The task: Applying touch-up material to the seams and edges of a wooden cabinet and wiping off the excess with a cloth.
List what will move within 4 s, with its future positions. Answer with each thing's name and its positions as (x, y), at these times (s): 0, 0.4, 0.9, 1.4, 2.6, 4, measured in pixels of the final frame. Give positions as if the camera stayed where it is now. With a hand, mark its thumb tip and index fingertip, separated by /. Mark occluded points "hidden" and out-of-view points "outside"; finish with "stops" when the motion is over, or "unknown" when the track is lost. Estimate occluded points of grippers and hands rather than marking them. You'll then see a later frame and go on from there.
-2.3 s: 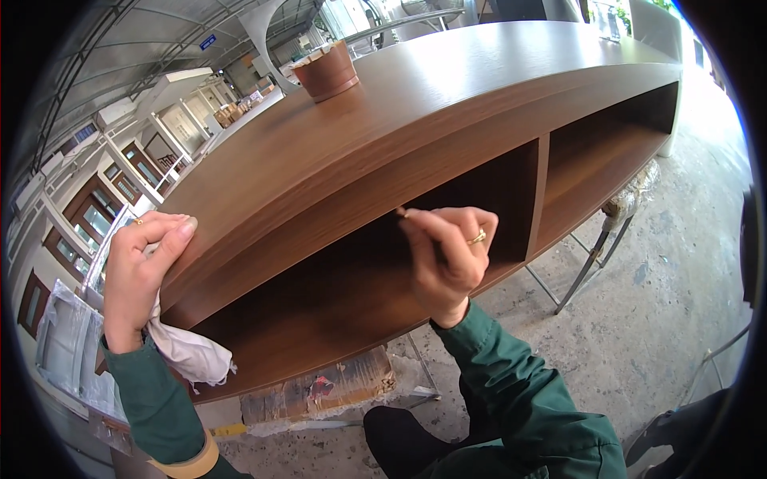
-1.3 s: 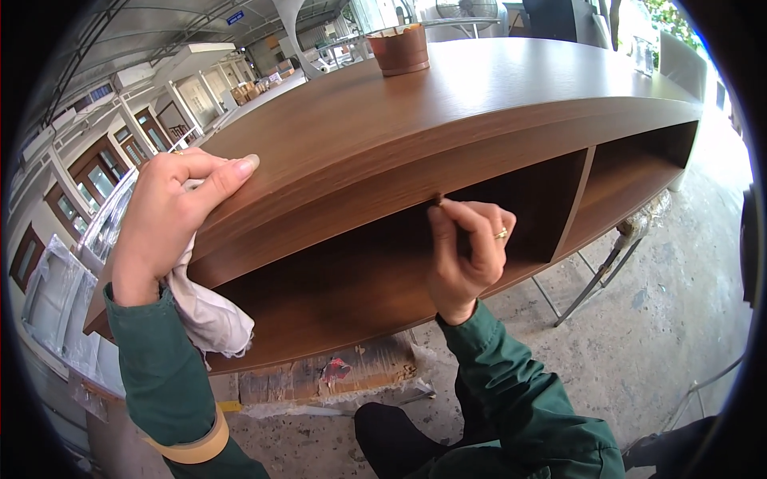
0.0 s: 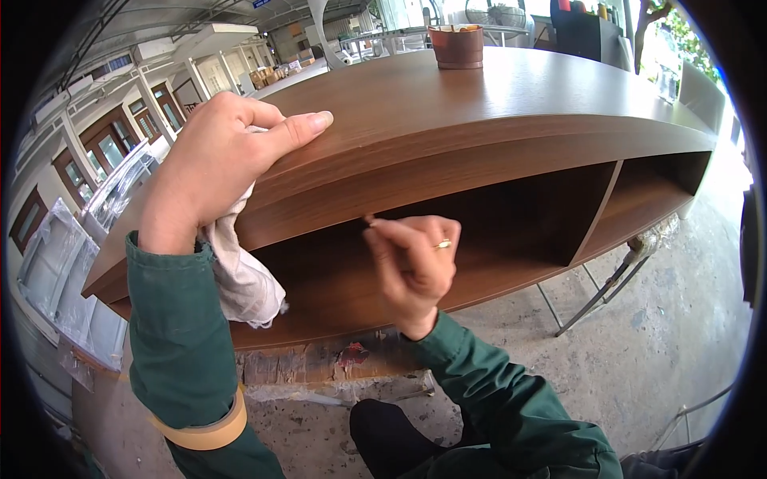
off-white cloth rag: (243, 278) (240, 283) (243, 283) (252, 281) (158, 301) (162, 300)
small brown touch-up stick: (369, 220) (522, 212) (613, 196) (547, 217) (428, 218) (355, 220)
left hand: (319, 122)/(277, 150) (297, 129)/(274, 145) (294, 139)/(280, 147) (312, 127)/(283, 148) (176, 190)/(163, 209) (180, 190)/(169, 206)
right hand: (375, 228)/(377, 225) (512, 221)/(522, 220) (607, 204)/(611, 202) (560, 246)/(558, 234) (416, 232)/(421, 231) (350, 234)/(357, 233)

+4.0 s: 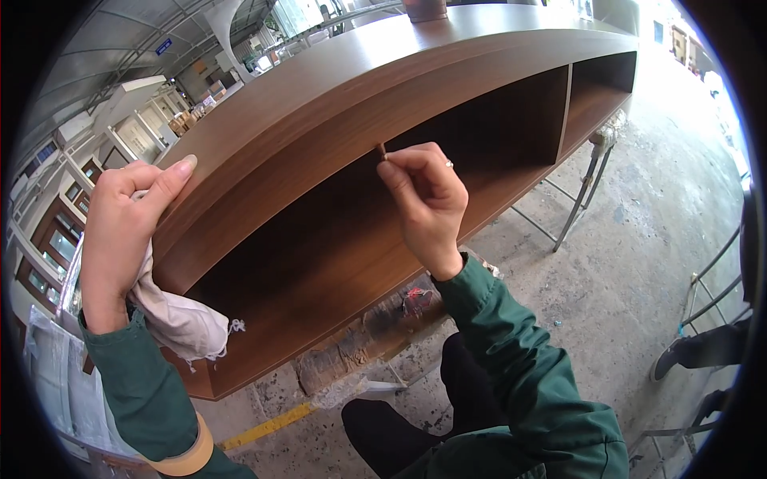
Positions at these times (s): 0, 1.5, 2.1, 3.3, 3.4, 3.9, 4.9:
off-white cloth rag: (182, 321) (182, 319) (184, 318) (193, 302) (195, 302) (196, 301) (188, 314)
small brown touch-up stick: (382, 152) (319, 196) (305, 206) (295, 208) (258, 238) (248, 246) (323, 216)
left hand: (181, 169)/(164, 203) (193, 159)/(168, 208) (195, 155)/(177, 203) (201, 150)/(172, 195) (203, 160)/(185, 189) (205, 158)/(182, 192) (190, 164)/(168, 204)
right hand: (380, 169)/(388, 164) (323, 208)/(326, 203) (307, 220)/(308, 214) (289, 227)/(294, 222) (260, 251)/(263, 248) (252, 260)/(254, 257) (323, 230)/(327, 224)

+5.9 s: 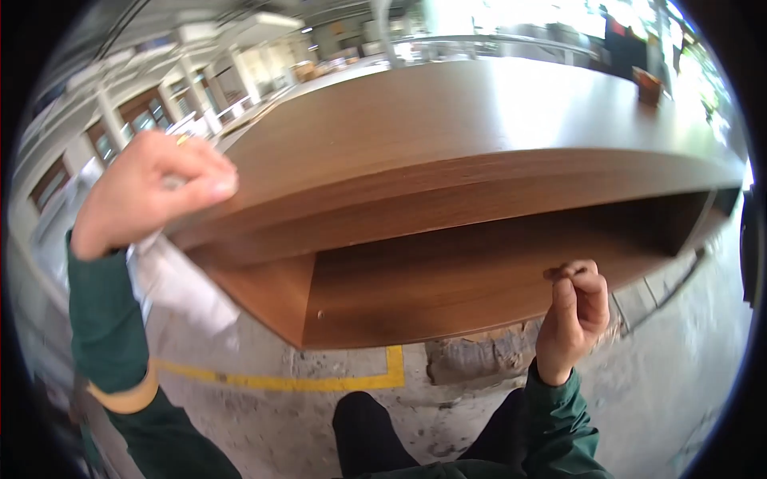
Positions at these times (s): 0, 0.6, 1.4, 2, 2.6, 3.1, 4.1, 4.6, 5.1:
off-white cloth rag: (182, 285) (168, 291) (175, 287) (175, 290) (174, 292) (179, 293) (188, 291) (197, 289) (200, 288)
small brown touch-up stick: (556, 273) (538, 228) (513, 218) (500, 221) (526, 218) (466, 228) (398, 244) (357, 254) (344, 257)
left hand: (217, 195)/(222, 189) (225, 178)/(225, 186) (227, 176)/(229, 188) (226, 175)/(230, 189) (226, 176)/(232, 187) (230, 173)/(234, 189) (238, 174)/(237, 187) (240, 175)/(240, 183) (240, 174)/(243, 185)
right hand: (554, 282)/(563, 281) (522, 240)/(527, 240) (502, 230)/(511, 229) (484, 233)/(493, 235) (501, 226)/(511, 228) (447, 240)/(455, 240) (384, 254)/(384, 256) (349, 263)/(348, 263) (337, 268)/(332, 270)

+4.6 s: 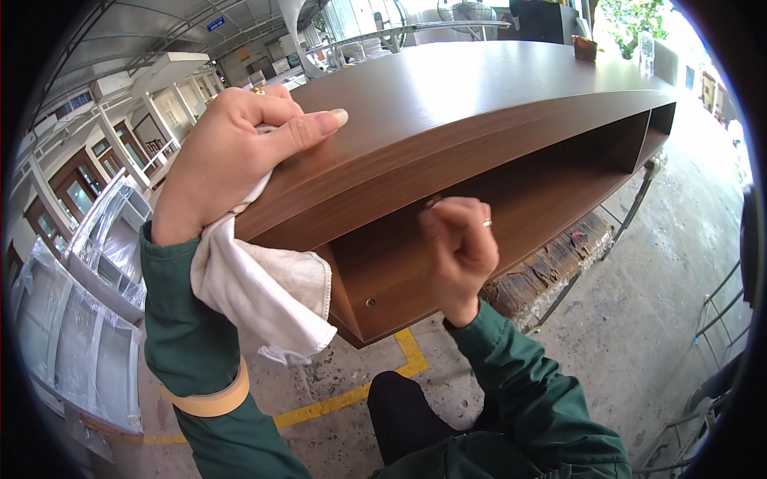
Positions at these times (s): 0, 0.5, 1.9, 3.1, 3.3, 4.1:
off-white cloth rag: (266, 290) (269, 287) (244, 278) (257, 267) stops
small brown touch-up stick: (433, 202) (422, 208) (372, 227) (345, 254) (315, 268) (298, 261)
left hand: (332, 125)/(305, 148) (338, 121)/(310, 149) (266, 160)/(285, 159) (285, 154)/(299, 144) stops
right hand: (422, 215)/(428, 212) (412, 224)/(417, 222) (360, 244)/(363, 244) (357, 260)/(348, 260) (348, 274)/(324, 271) (327, 274)/(305, 270)

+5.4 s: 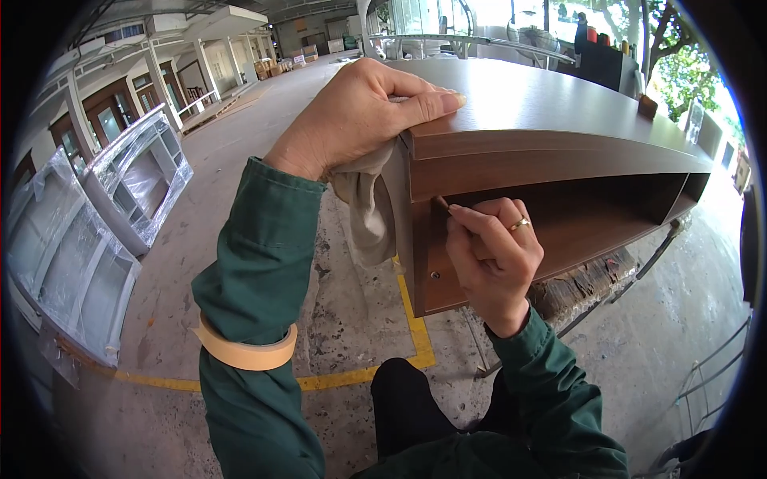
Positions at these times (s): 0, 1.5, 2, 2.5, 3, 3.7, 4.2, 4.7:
off-white cloth rag: (368, 204) (365, 204) (367, 206) (374, 206) (377, 208) (380, 208) stops
small brown touch-up stick: (442, 204) (444, 207) (461, 203) (523, 201) (535, 190) (526, 193) (537, 192) (529, 193)
left hand: (444, 108)/(448, 104) (441, 106)/(448, 104) (445, 107)/(449, 103) (429, 105)/(439, 106) (426, 107)/(434, 107) stops
right hand: (461, 225)/(458, 214) (460, 228)/(460, 217) (475, 223)/(474, 211) (521, 219)/(527, 210) (529, 203)/(537, 199) (523, 209)/(531, 202) (531, 206)/(540, 201) (526, 208)/(534, 202)

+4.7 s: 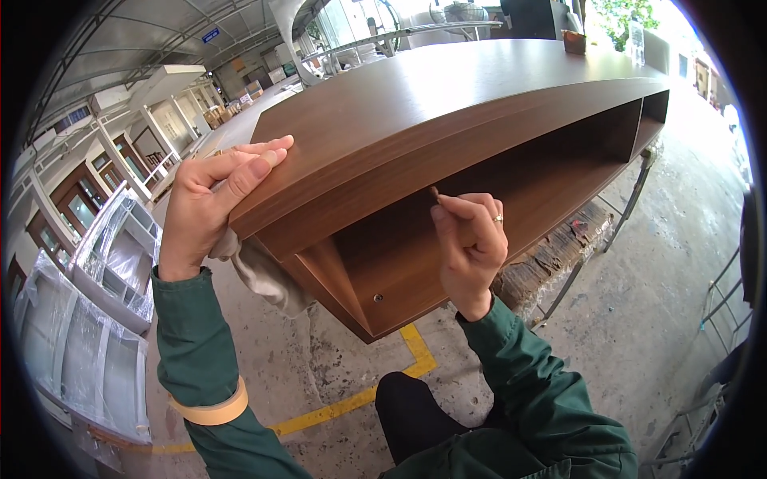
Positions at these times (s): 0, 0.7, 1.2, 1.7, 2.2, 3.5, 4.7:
off-white cloth rag: (267, 273) (268, 273) (269, 273) (268, 275) (267, 272) (356, 240) (336, 338)
small brown touch-up stick: (435, 194) (417, 208) (505, 152) (466, 175) (475, 215) (613, 240) (397, 327)
right hand: (438, 210)/(441, 203) (430, 217)/(432, 210) (499, 167)/(505, 164) (472, 185)/(475, 180) (471, 230)/(476, 220) (605, 252)/(607, 251) (400, 336)/(403, 332)

